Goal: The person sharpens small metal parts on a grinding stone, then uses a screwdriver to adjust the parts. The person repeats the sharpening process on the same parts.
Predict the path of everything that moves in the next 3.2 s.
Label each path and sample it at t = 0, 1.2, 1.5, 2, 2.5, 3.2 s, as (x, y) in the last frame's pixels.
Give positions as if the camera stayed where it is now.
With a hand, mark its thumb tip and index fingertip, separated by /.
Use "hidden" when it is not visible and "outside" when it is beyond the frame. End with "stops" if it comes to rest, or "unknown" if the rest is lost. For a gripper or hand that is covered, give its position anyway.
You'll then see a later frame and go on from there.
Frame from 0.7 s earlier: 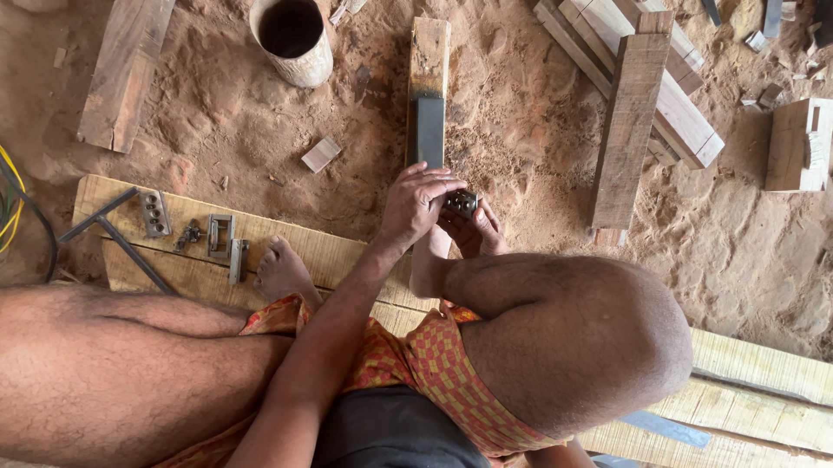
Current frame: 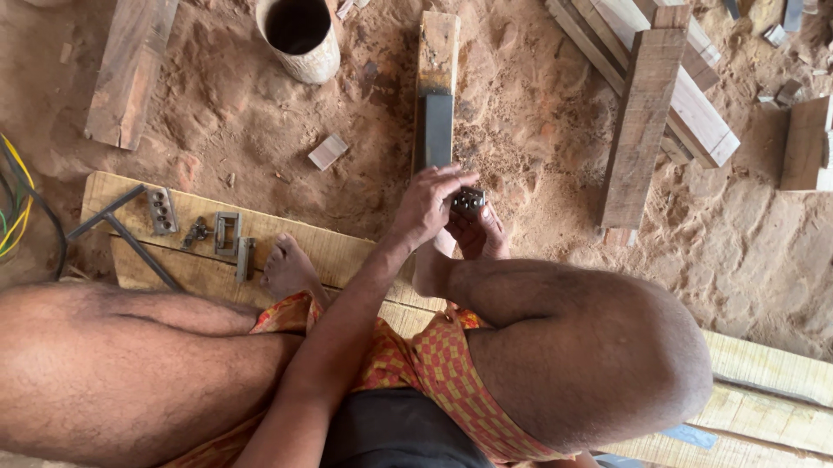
small metal blade holder: (469, 202) (456, 186) (453, 151) (453, 149) (450, 143) (445, 138)
left hand: (452, 191)/(473, 178) (429, 183)/(429, 167) (484, 199)/(461, 152) (488, 197)/(448, 150) (476, 192)/(443, 140) (467, 188)/(437, 137)
right hand: (528, 353)/(524, 338) (452, 202)/(462, 180) (451, 179)/(456, 150) (459, 178)/(457, 149) (444, 188)/(450, 143) (436, 178)/(443, 142)

